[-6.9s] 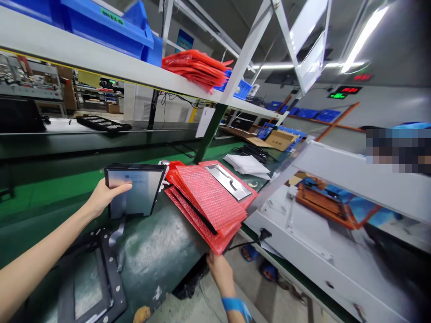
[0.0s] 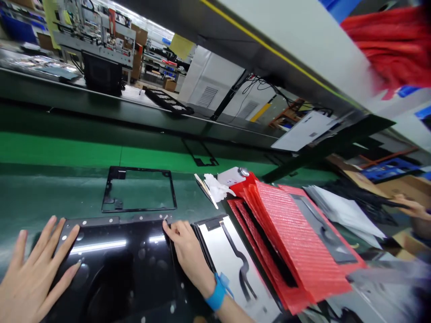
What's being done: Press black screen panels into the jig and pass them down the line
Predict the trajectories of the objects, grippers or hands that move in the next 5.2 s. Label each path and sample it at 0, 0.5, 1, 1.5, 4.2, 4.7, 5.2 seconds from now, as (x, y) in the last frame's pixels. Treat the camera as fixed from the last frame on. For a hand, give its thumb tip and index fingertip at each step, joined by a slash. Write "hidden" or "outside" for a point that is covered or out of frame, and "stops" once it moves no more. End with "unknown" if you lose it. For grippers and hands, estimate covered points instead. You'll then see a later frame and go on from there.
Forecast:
black screen panel: (114, 274) (114, 272) (117, 277) (113, 283) outside stops
thin black plastic bezel: (139, 189) (139, 189) (139, 189) (139, 189) (122, 278) (122, 276) hidden
right hand: (175, 238)/(161, 225) (174, 305)/(171, 232) (161, 265)/(157, 237) (138, 226)/(122, 222) unknown

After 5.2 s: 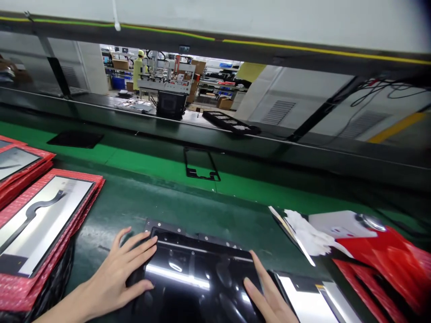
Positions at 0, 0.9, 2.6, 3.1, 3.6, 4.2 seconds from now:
black screen panel: (199, 283) (195, 282) (175, 284) (177, 284) (171, 282) (173, 276)
left hand: (147, 278)/(159, 248) (144, 265)/(154, 240) unknown

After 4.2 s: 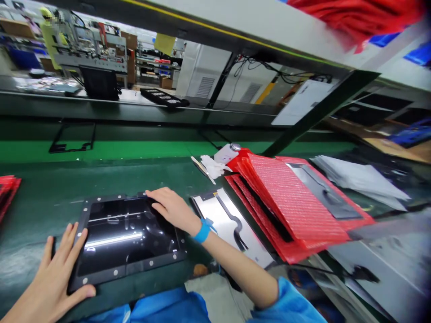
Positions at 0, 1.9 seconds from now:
black screen panel: (125, 233) (110, 143)
thin black plastic bezel: (74, 136) (35, 134)
left hand: (96, 275)/(88, 232) (72, 137)/(65, 134)

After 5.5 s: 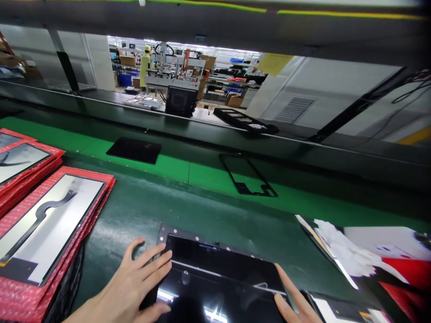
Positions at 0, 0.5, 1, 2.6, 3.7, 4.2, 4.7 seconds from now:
black screen panel: (219, 283) (219, 306) (219, 308) (191, 297) (182, 293) (183, 281) (193, 288)
left hand: (163, 294)/(172, 265) (156, 284)/(168, 255) (161, 316)/(174, 266) unknown

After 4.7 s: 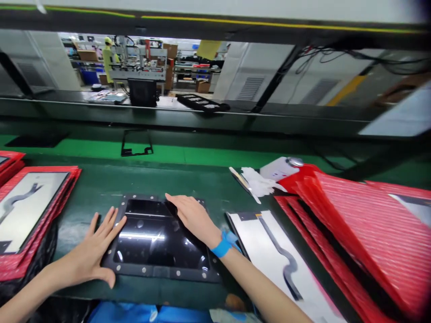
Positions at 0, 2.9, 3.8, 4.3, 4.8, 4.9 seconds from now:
black screen panel: (160, 235) (136, 145) stops
thin black plastic bezel: (137, 143) (162, 235) hidden hidden hidden hidden
left hand: (118, 275)/(125, 219) (126, 253)/(138, 243) (127, 239)/(133, 212) (126, 234)/(132, 210) stops

